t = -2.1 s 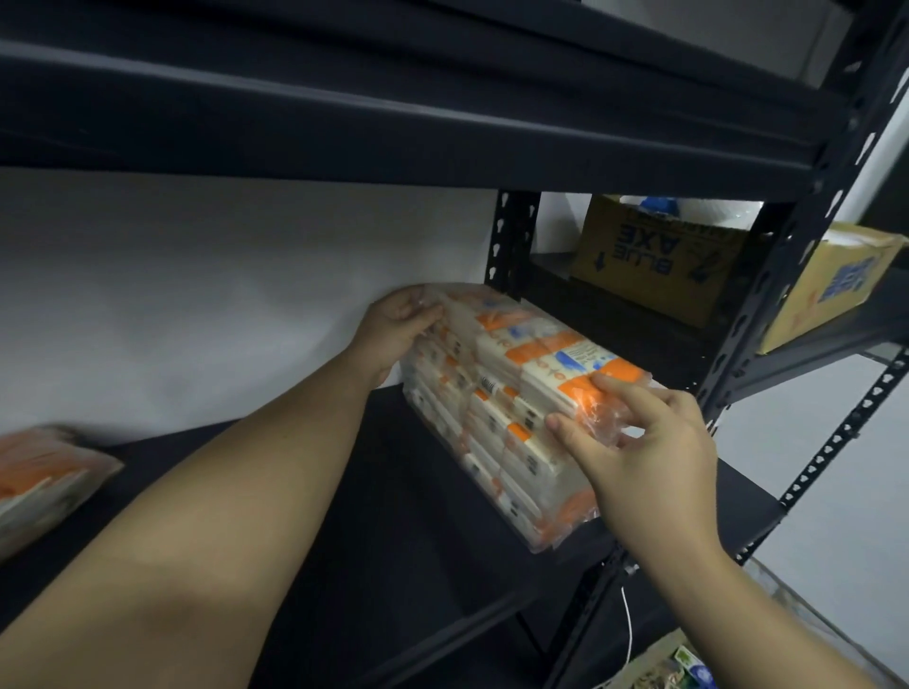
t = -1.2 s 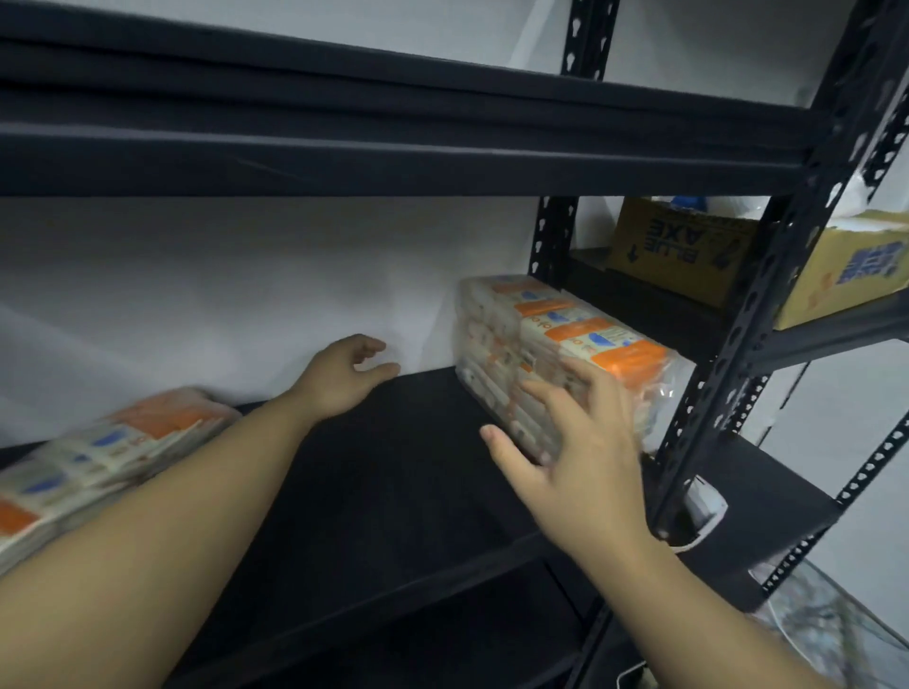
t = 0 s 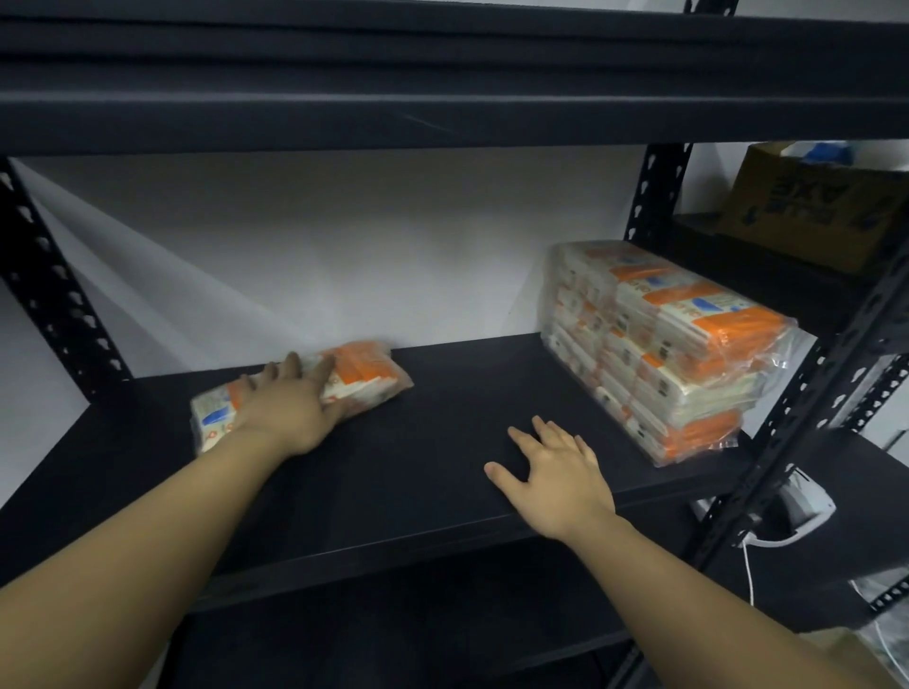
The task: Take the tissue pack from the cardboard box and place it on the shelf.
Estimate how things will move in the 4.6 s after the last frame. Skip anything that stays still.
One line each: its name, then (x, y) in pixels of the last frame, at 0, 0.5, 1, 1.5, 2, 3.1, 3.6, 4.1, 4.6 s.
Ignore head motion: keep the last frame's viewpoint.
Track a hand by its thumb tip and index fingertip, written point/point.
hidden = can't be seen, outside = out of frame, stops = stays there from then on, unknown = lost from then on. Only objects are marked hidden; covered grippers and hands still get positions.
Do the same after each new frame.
orange and white tissue pack: (298, 398) (417, 427) (416, 420) (568, 250) (690, 236) (686, 248) (699, 249) (703, 241) (706, 261)
left hand: (349, 396)/(329, 351) (469, 449)/(455, 381) (385, 453)/(342, 385) (486, 268)/(479, 257) (601, 227)/(602, 216) (598, 251)/(591, 236) (615, 387)/(568, 342) (648, 427)/(589, 360) (653, 423)/(602, 362)
right hand: (490, 459)/(511, 422) (503, 429)/(527, 389) (469, 448)/(502, 376) (621, 296)/(674, 223) (708, 283)/(762, 226) (710, 314)/(795, 244) (760, 305)/(785, 257) (693, 265)/(677, 219) (691, 297)/(673, 229)

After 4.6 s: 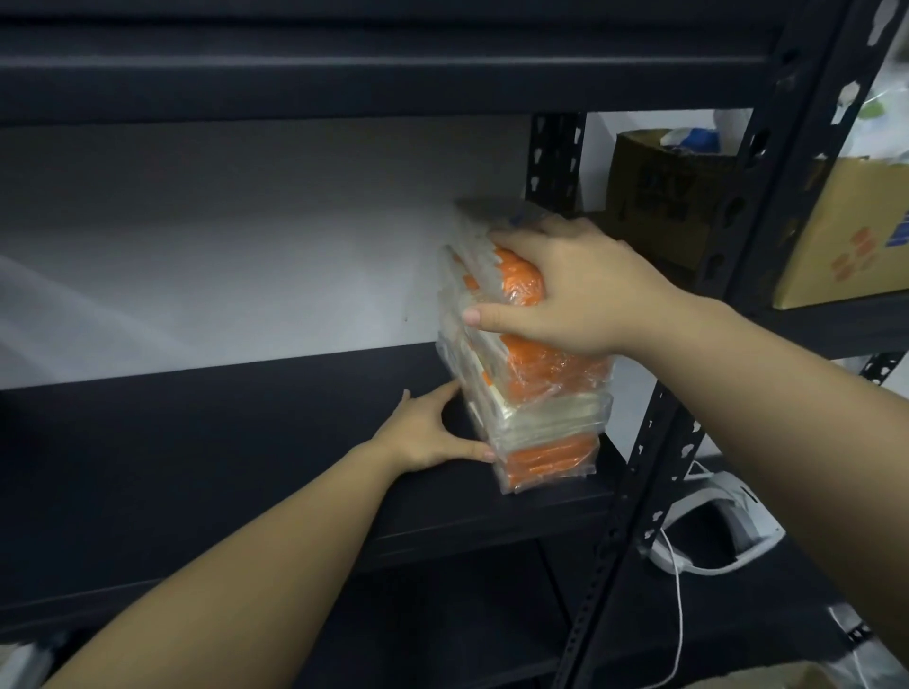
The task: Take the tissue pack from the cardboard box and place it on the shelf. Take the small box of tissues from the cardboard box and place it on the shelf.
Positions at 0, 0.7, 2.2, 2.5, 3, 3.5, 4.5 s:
orange and white tissue pack: (511, 263) (518, 264) (545, 253) stops
left hand: (503, 445)/(476, 375) (509, 441)/(490, 370) (365, 473)/(336, 415) (200, 612)/(186, 518) outside outside outside
right hand: (465, 306)/(489, 226) (470, 322)/(490, 230) (329, 406)/(372, 301) (194, 614)/(258, 492) outside outside outside

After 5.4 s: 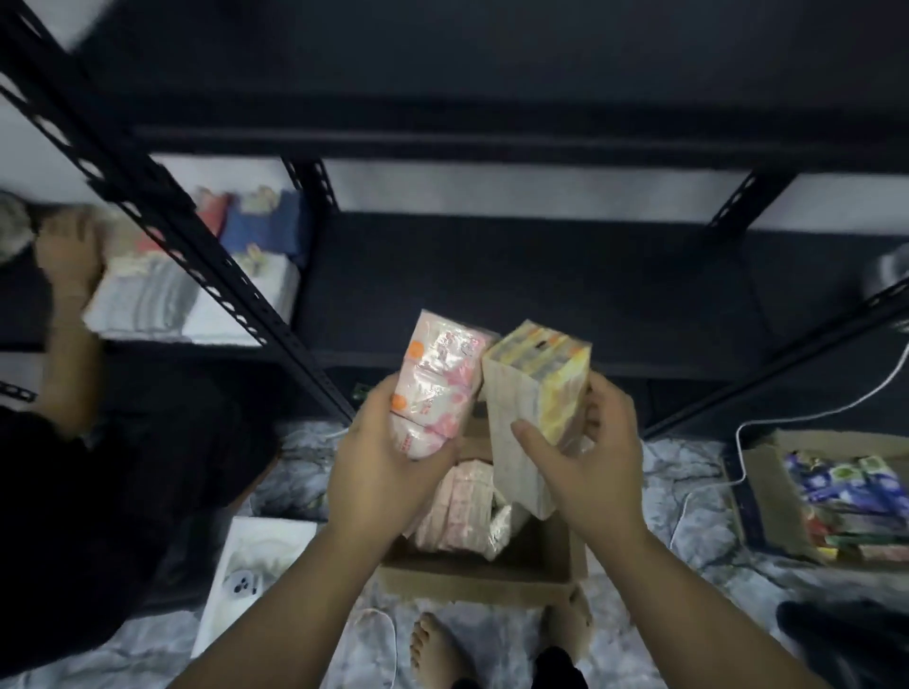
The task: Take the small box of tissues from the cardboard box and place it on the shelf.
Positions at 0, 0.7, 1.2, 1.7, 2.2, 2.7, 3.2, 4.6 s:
pink pocket tissue multipack: (438, 391) outside outside outside outside outside outside outside
yellow pocket tissue multipack: (537, 405) outside outside outside outside outside outside outside
left hand: (463, 440)/(413, 378) outside outside outside outside outside outside outside
right hand: (518, 430)/(571, 372) outside outside outside outside outside outside outside

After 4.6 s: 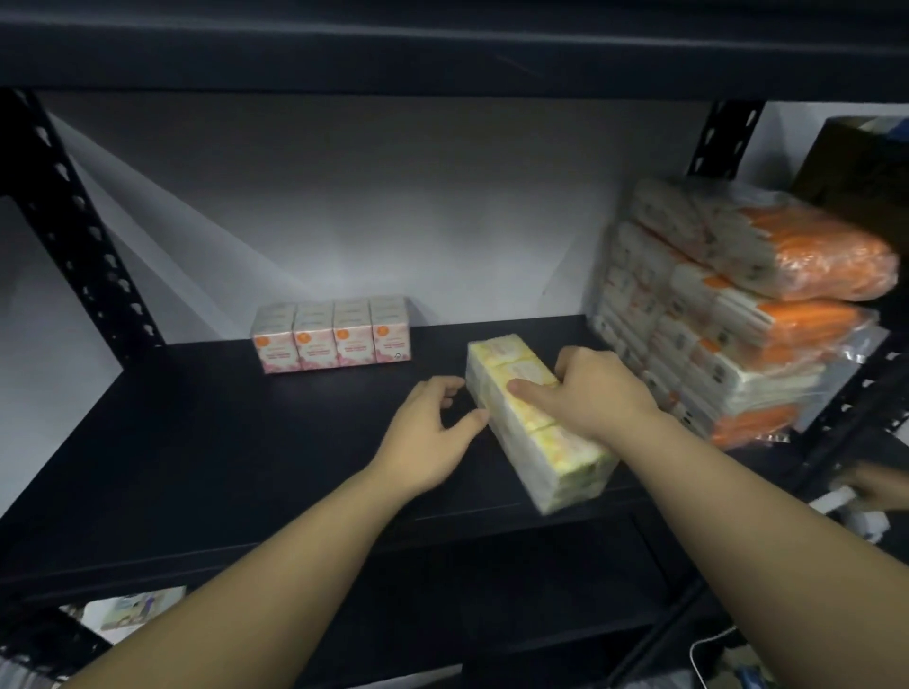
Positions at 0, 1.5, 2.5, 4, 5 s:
yellow pocket tissue multipack: (537, 419) (467, 394) (451, 413) (444, 409) (493, 342)
left hand: (483, 409)/(462, 377) (448, 400)/(419, 371) (440, 457)/(414, 412) (418, 424)/(404, 363) (381, 425)/(356, 391)
right hand: (509, 382)/(556, 387) (485, 392)/(513, 365) (479, 376)/(525, 347) (444, 377)/(460, 366) (449, 346)/(476, 309)

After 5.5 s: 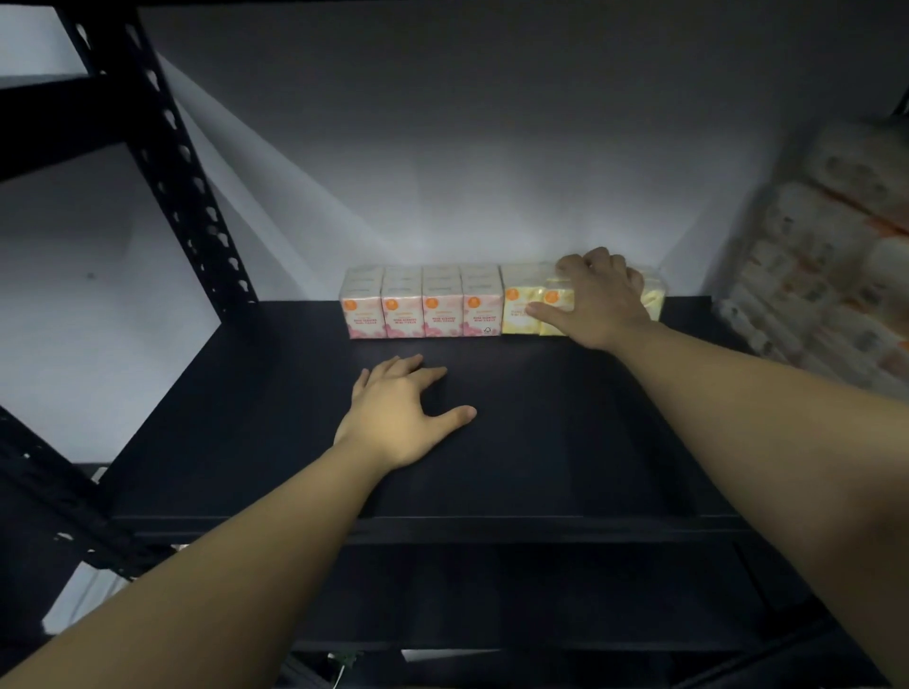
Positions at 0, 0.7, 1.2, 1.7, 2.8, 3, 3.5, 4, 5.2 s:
pink pocket tissue multipack: hidden outside outside outside outside outside outside outside (372, 443)
yellow pocket tissue multipack: hidden outside outside outside outside outside outside outside (609, 432)
left hand: (472, 406)/(443, 363) (469, 467)/(452, 416) outside/(456, 668) outside outside outside outside outside (389, 442)/(365, 363)
right hand: (530, 306)/(561, 271) (526, 474)/(555, 420) outside/(584, 668) outside outside outside outside outside (661, 441)/(719, 397)

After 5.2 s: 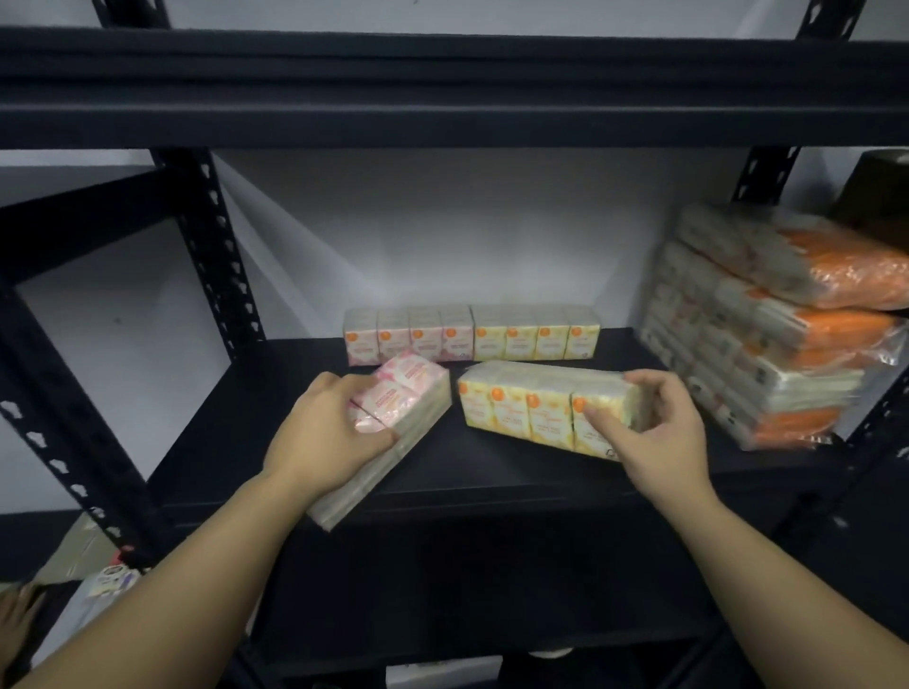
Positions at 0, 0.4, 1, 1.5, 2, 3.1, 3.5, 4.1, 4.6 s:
pink pocket tissue multipack: (381, 433) (393, 430) (392, 426) (393, 426) (391, 425) (389, 426) (386, 404) (382, 411) (386, 435)
yellow pocket tissue multipack: (551, 409) (557, 399) (546, 387) (542, 382) (554, 360) stops
left hand: (395, 428)/(375, 373) (408, 420)/(390, 375) (411, 414)/(390, 370) (408, 414)/(389, 371) (410, 414)/(389, 372) (401, 419)/(376, 368) (380, 427)/(354, 380) (338, 394)/(310, 374) (329, 407)/(311, 437)
right hand: (585, 413)/(619, 380) (593, 426)/(616, 389) (517, 395)/(536, 357) (489, 380)/(519, 349) (512, 375)/(523, 331) (438, 374)/(442, 348) (430, 383)/(446, 351) (436, 401)/(452, 374) (447, 382)/(459, 401)

